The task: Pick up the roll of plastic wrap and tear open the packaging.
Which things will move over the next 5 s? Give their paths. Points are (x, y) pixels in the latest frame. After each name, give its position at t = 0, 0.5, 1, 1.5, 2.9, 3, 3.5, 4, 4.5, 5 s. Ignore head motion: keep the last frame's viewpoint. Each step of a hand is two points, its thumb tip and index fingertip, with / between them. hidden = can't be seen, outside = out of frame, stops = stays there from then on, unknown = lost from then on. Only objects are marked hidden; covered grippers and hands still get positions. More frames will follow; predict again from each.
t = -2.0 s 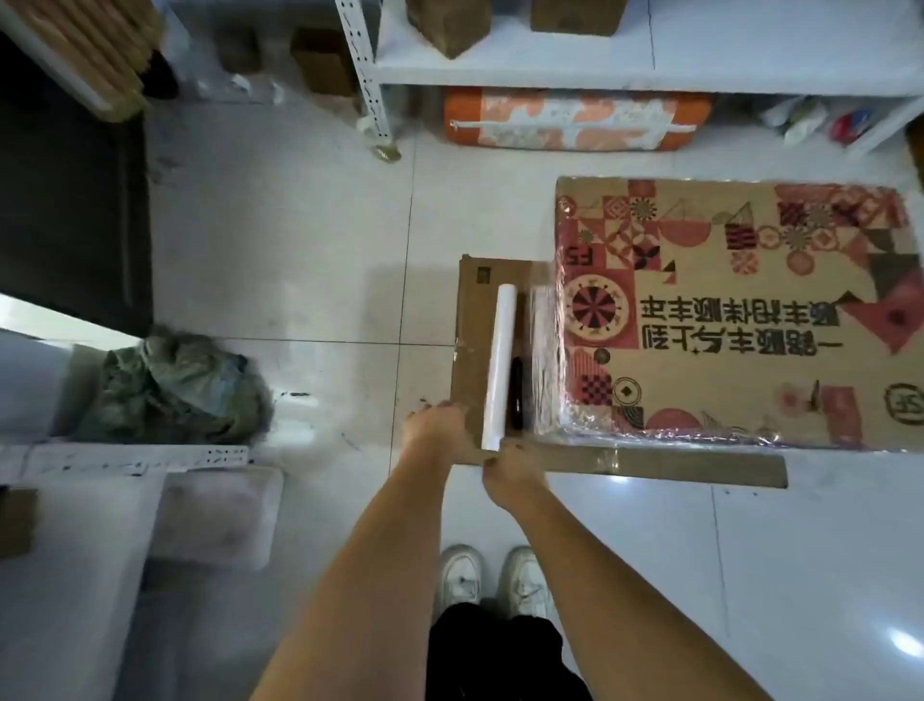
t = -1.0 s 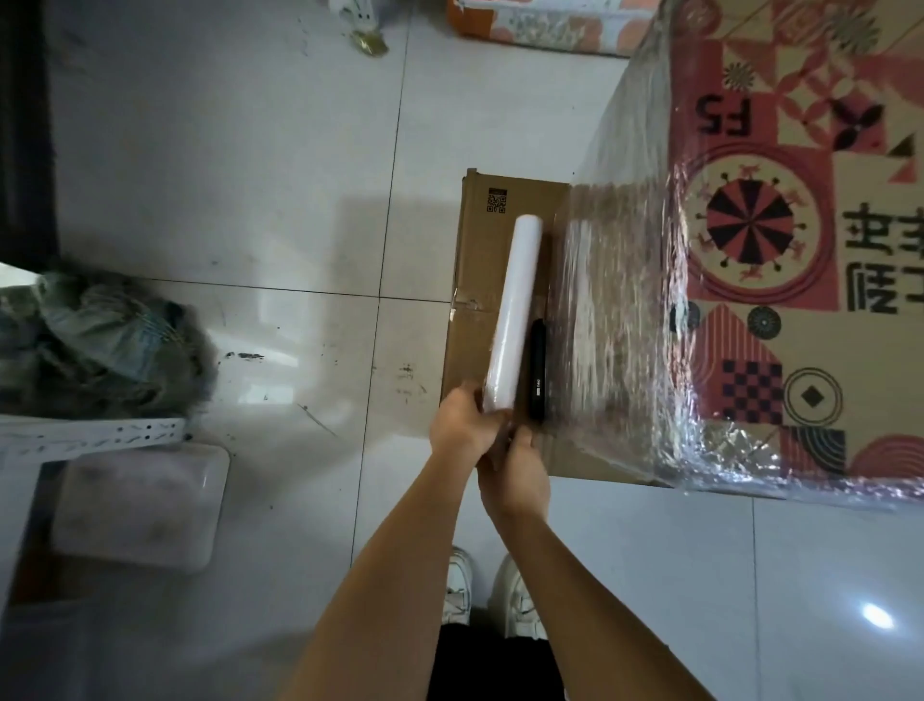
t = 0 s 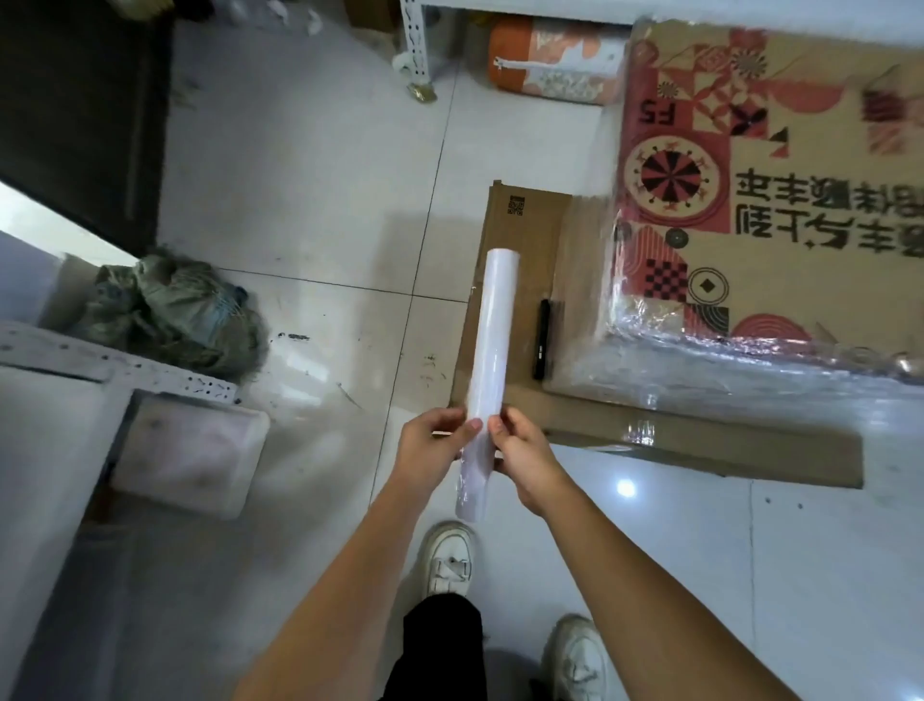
white roll of plastic wrap: (487, 382) (499, 411) (511, 398) (684, 430) (715, 449) (714, 459) (699, 465) (680, 483) (654, 471) (653, 456)
left hand: (477, 423)/(470, 414) (491, 456)/(479, 441) (506, 476)/(497, 449) (637, 514)/(628, 487) (684, 489)/(684, 475) (706, 504)/(697, 480) (679, 520)/(672, 493) (681, 502)/(708, 497) (650, 467)/(658, 471) (624, 445)/(639, 451)
right hand: (488, 416)/(478, 407) (501, 444)/(492, 422) (515, 448)/(506, 436) (662, 537)/(638, 483) (698, 556)/(674, 480) (699, 562)/(683, 494) (683, 557)/(671, 488) (683, 580)/(624, 514) (660, 540)/(606, 508) (650, 535)/(622, 465)

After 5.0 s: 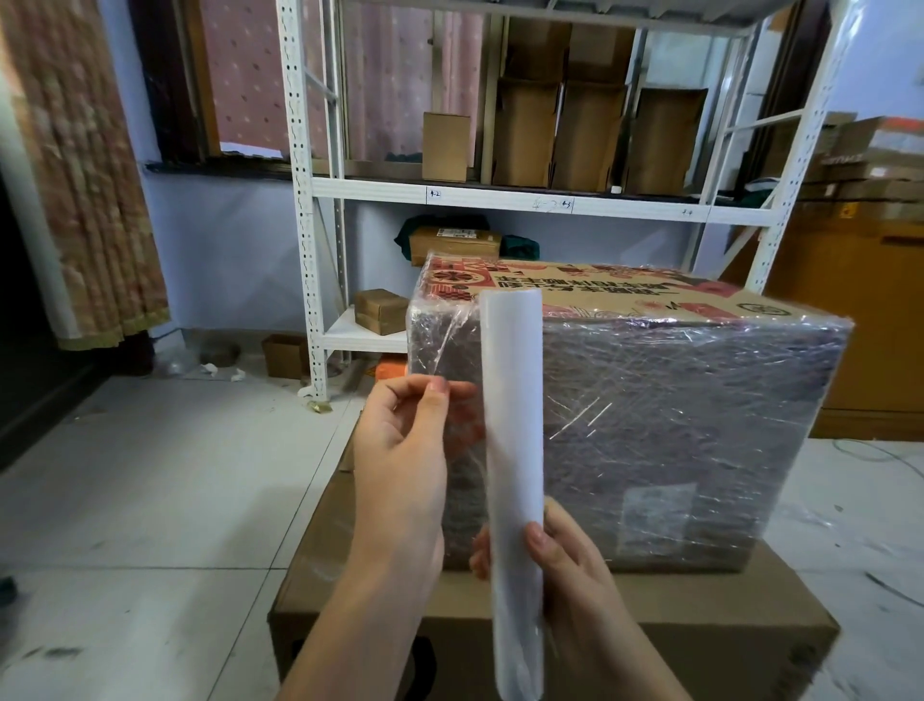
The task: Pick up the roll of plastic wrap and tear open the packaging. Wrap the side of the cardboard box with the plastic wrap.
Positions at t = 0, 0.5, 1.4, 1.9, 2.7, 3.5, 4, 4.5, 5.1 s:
white roll of plastic wrap: (515, 494) (538, 375) (505, 443) (488, 458) (492, 461) (488, 458) (488, 463) (491, 472) (486, 473)
left hand: (438, 381)/(453, 383) (503, 225)/(503, 228) (436, 290)/(446, 294) (433, 307)/(444, 292) (387, 311)/(403, 317) (397, 308)/(406, 328) (376, 264)/(382, 238) (451, 308)/(436, 264) (458, 305)/(394, 274)
right hand: (517, 532)/(485, 522) (532, 343)/(482, 377) (493, 423)/(489, 397) (476, 419)/(465, 410) (460, 416)/(481, 415) (473, 410)/(492, 424) (465, 404)/(489, 427) (478, 410)/(496, 432) (481, 420)/(481, 418)

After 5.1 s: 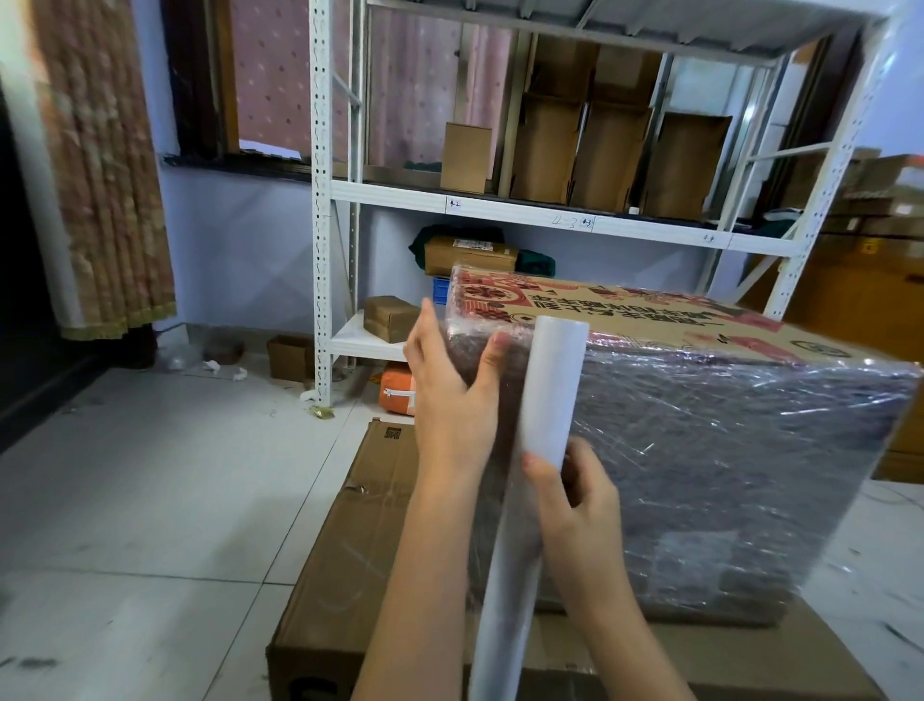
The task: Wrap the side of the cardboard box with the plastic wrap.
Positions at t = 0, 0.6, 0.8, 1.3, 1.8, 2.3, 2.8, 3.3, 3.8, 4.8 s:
left hand: (501, 327)/(429, 288) (464, 520)/(457, 517) (487, 583)/(484, 560) (458, 585)/(465, 577) (472, 619)/(475, 612) (445, 622)/(450, 605) (476, 649)/(466, 617) (455, 652)/(442, 626) (420, 640)/(414, 634) (418, 595)/(412, 595)

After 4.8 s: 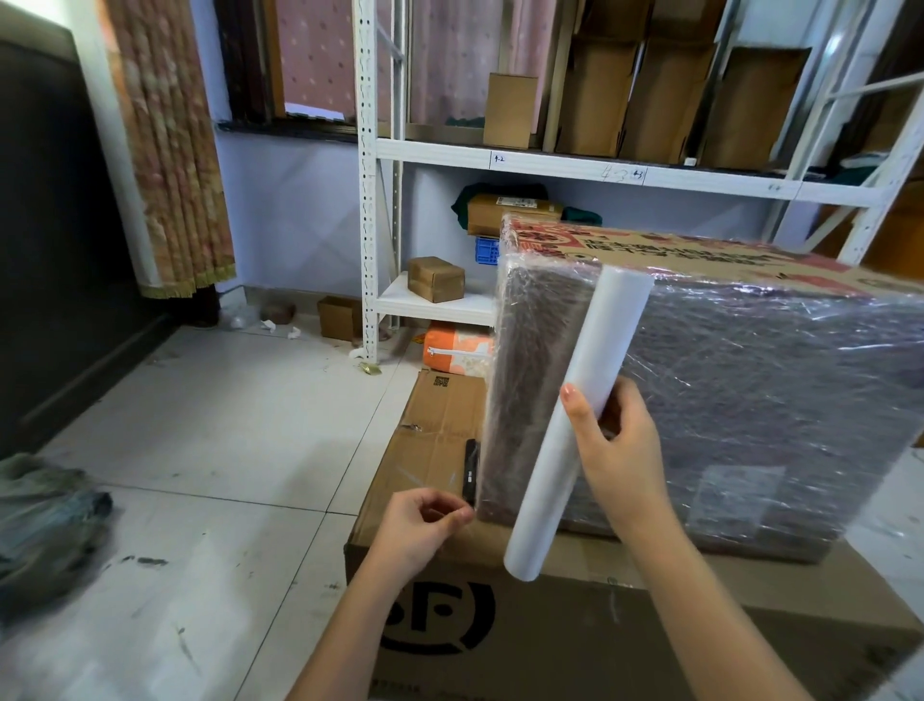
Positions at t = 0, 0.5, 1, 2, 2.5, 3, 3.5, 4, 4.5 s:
left hand: (474, 510)/(468, 510) (476, 491)/(470, 491) (480, 481)/(473, 485) (466, 489)/(462, 485) (457, 424)/(461, 420) (490, 423)/(482, 421) (493, 390)/(486, 381) (484, 375)/(484, 377) (500, 367)/(484, 332)
right hand: (565, 388)/(572, 385) (558, 394)/(585, 393) (556, 392)/(588, 387) (560, 395)/(585, 390) stops

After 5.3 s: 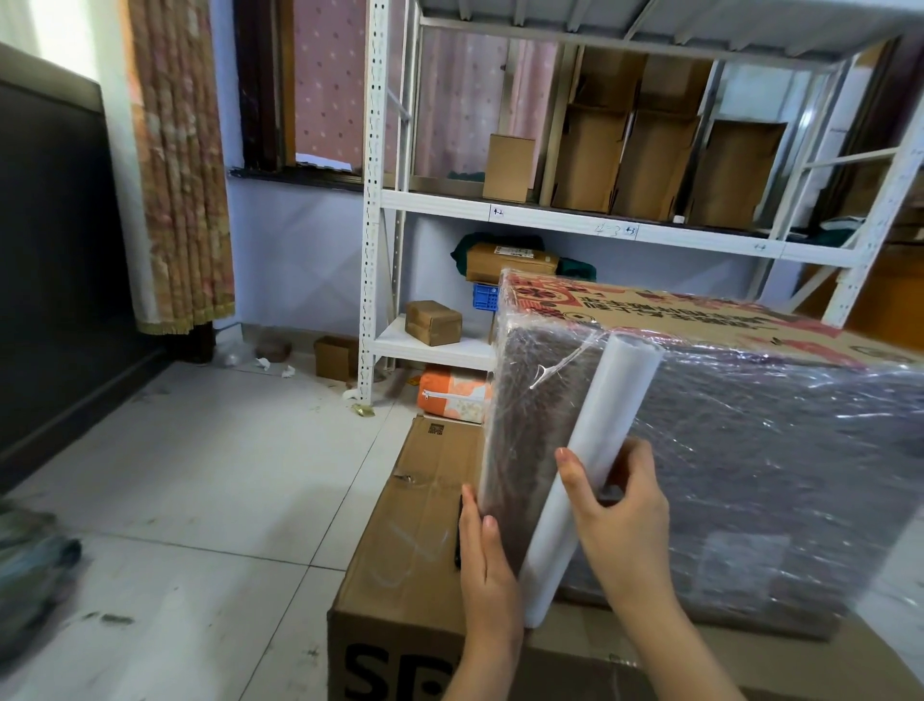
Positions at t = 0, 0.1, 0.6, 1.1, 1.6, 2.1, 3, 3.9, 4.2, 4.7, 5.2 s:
white roll of plastic wrap: (579, 481) (579, 482) (580, 480) (569, 478) (596, 490) (611, 515) (681, 534) (695, 360) (677, 307) (665, 265) (652, 260)
film-covered cardboard box with red print: (696, 455) (696, 455) (696, 455) (696, 455) (696, 455) (696, 455) (700, 460) (697, 388) (670, 372) (659, 336) (643, 354)
left hand: (497, 503)/(469, 478) (487, 515)/(454, 491) (500, 516)/(452, 490) (562, 324)/(548, 302) (563, 323)/(539, 316) (562, 324)/(541, 323) (565, 314)/(541, 328) (564, 187)/(532, 222) (555, 188)/(531, 195) (587, 208)/(572, 191) (577, 236)/(558, 230)
right hand: (558, 453)/(589, 461) (559, 456)/(589, 462) (560, 448)/(584, 460) (521, 485)/(580, 451) (553, 478)/(609, 453) (566, 485)/(603, 466) (633, 512)/(646, 502) (672, 335)/(690, 347) (653, 278)/(675, 295) (645, 233)/(661, 257) (622, 235)/(628, 258)

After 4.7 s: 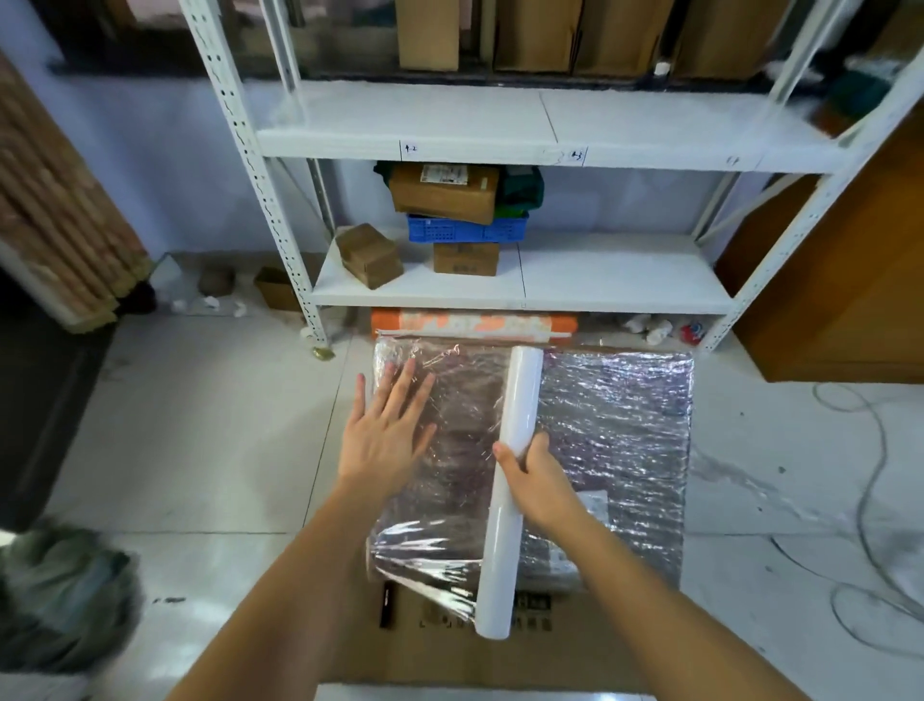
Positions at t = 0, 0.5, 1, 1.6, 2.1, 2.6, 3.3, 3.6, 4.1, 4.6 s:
white roll of plastic wrap: (508, 489) (513, 437) (541, 421) (583, 416) (584, 427) (586, 435) (581, 422) (599, 418) (623, 424) (664, 429)
film-covered cardboard box with red print: (531, 465) (525, 427) (522, 421) (520, 420) (524, 434) (522, 439) (518, 428) (515, 423) (508, 427) (500, 427)
left hand: (438, 416)/(430, 362) (451, 371)/(440, 337) (444, 369)/(438, 336) (443, 368)/(437, 335) (526, 418)/(541, 370) (519, 371)/(522, 332) (482, 315)/(459, 319) stops
right hand: (496, 441)/(516, 450) (490, 394)/(502, 399) (506, 405)/(529, 394) (544, 407)/(591, 404) (570, 398)/(589, 418) (574, 418)/(589, 428) (557, 403)/(584, 412) (565, 392)/(589, 392) (608, 416)/(613, 403) (630, 415)/(673, 401)

